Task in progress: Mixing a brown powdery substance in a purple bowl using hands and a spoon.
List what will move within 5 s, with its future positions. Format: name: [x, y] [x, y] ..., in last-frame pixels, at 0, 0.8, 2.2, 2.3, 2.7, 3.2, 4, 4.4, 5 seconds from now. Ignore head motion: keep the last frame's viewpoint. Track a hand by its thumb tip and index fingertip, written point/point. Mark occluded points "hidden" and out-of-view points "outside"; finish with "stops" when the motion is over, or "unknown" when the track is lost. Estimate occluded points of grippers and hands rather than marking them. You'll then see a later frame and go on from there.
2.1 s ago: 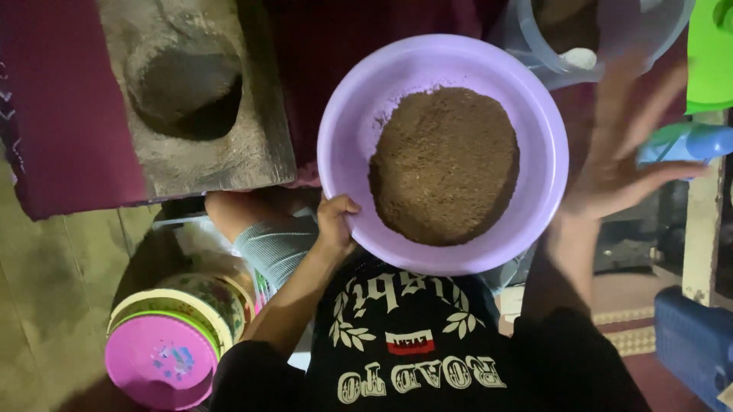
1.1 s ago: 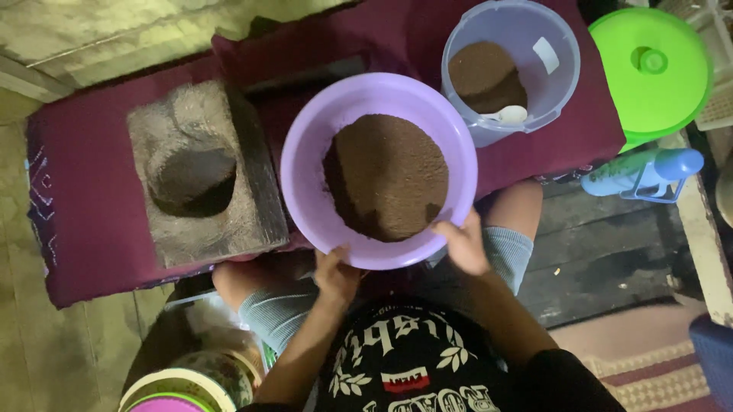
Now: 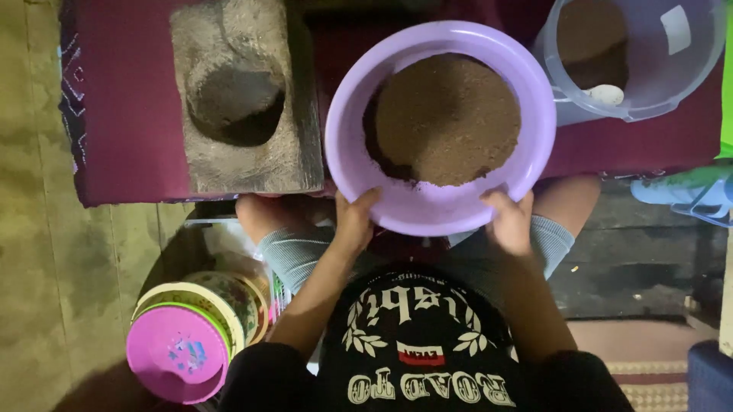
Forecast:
purple plastic bowl of brown powder: [441, 128] [445, 115] [428, 116] [436, 111] [435, 109] [447, 100] [440, 120] [433, 134] [438, 134]
left hand: [382, 189]/[368, 170] [388, 189]/[376, 167] [380, 181]/[367, 165] [378, 178]/[366, 162] [381, 170]/[375, 161] [380, 172]/[368, 161] [371, 190]/[369, 185] [369, 196]/[369, 181] [331, 163]/[335, 112]
right hand: [487, 202]/[496, 181] [491, 184]/[504, 161] [480, 172]/[497, 154] [484, 169]/[507, 150] [483, 165]/[500, 145] [487, 167]/[507, 141] [477, 188]/[488, 171] [493, 164]/[500, 142] [497, 185]/[494, 169]

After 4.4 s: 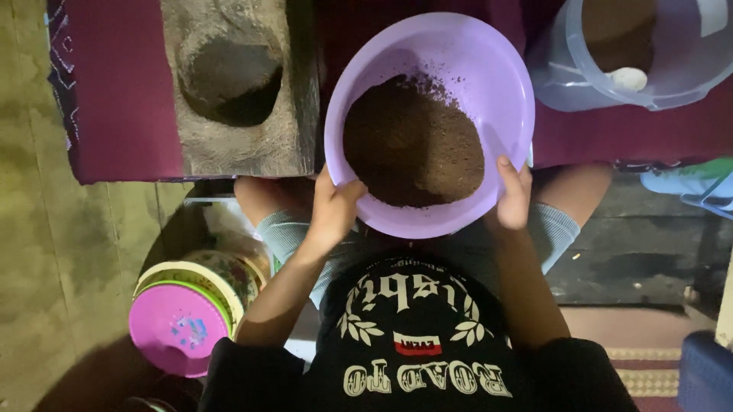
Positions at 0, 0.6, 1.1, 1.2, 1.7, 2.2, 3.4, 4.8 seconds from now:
purple plastic bowl of brown powder: [429, 125] [435, 126] [452, 133] [455, 132] [440, 144] [442, 151] [455, 156] [430, 114]
left hand: [362, 189]/[361, 173] [320, 156]/[324, 101] [303, 136]/[329, 62] [348, 129]/[383, 79] [357, 170]/[363, 164] [353, 173]/[360, 162] [366, 205]/[381, 187] [361, 149]/[328, 111]
right hand: [491, 158]/[499, 134] [495, 178]/[493, 161] [507, 183]/[510, 162] [494, 182]/[503, 161] [510, 178]/[514, 164] [526, 163]/[507, 147] [533, 206]/[542, 164] [485, 156]/[491, 136]

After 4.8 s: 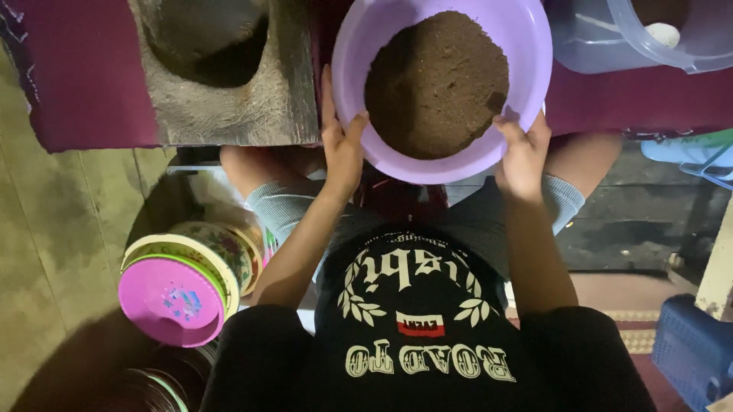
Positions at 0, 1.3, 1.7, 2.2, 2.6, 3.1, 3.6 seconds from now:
purple plastic bowl of brown powder: [442, 78] [437, 71] [445, 65] [460, 62] [451, 70] [455, 80] [461, 84]
left hand: [365, 118]/[327, 73] [353, 102]/[351, 103] [357, 114]/[342, 85] [361, 109]/[341, 85] [360, 98]/[361, 103] [369, 107]/[330, 69] [430, 81]/[432, 71]
right hand: [500, 125]/[508, 103] [495, 120]/[511, 99] [501, 122]/[516, 101] [504, 122]/[522, 109] [500, 126]/[515, 111] [514, 128]/[520, 101] [514, 125]/[517, 104]

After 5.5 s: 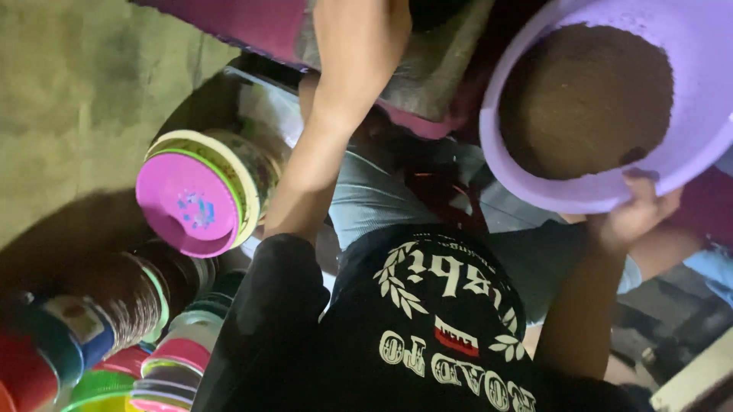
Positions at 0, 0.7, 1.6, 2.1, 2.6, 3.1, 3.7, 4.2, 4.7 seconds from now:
purple plastic bowl of brown powder: [607, 97] [607, 109] [609, 101] [618, 85] [614, 96] [614, 94] [626, 98] [544, 118] [543, 124]
metal spoon: hidden hidden hidden hidden hidden hidden hidden [702, 120] [730, 147]
left hand: outside [579, 68]/[603, 51] [551, 22]/[560, 5] outside [528, 132]/[540, 125] [501, 122]/[495, 102] [500, 128]/[499, 109] [451, 160]/[453, 141] [448, 161]/[453, 152]
right hand: [632, 185]/[645, 166] [628, 184]/[634, 167] [626, 186]/[637, 162] [631, 182]/[650, 157] [626, 177]/[646, 152] [626, 160]/[666, 148] [636, 168]/[659, 165] [674, 165]/[709, 154] [722, 179]/[726, 169]

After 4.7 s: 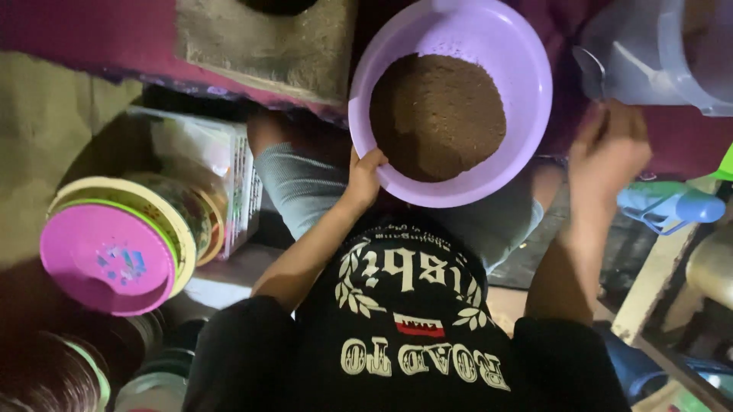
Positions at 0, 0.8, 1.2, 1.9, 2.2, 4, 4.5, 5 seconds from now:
purple plastic bowl of brown powder: [450, 101] [463, 106] [461, 106] [458, 106] [458, 105] [451, 112] [456, 117] [459, 118]
metal spoon: [596, 82] [534, 81] [506, 80] [510, 52] [464, 59] hidden [504, 107] [500, 113]
left hand: [377, 155]/[380, 147] [391, 161]/[392, 158] [387, 155]/[391, 149] [385, 152]/[389, 138] [386, 149]/[391, 135] [388, 147]/[391, 135] [385, 148]/[389, 140] [389, 150]/[393, 149]
right hand: [599, 111]/[600, 102] [470, 110]/[457, 94] [533, 109]/[536, 83] [535, 83]/[535, 54] [496, 89]/[485, 73] unknown

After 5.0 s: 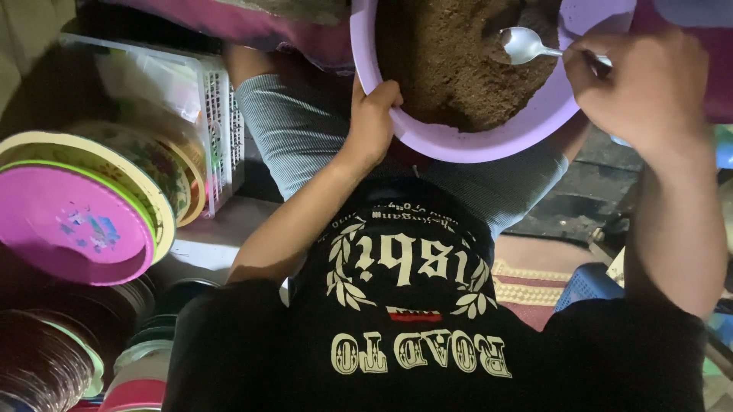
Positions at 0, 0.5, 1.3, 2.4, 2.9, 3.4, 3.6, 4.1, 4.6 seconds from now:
metal spoon: [541, 49] [532, 43] [523, 17] [529, 28] [517, 25] [507, 22] [503, 21] [529, 24] hidden
right hand: [585, 51]/[581, 41] [583, 52]/[579, 36] [551, 32]/[562, 43] [569, 44]/[568, 24] outside/[626, 2] [525, 20]/[513, 15] [525, 27]/[511, 18] [574, 38]/[566, 25] [622, 55]/[639, 39]

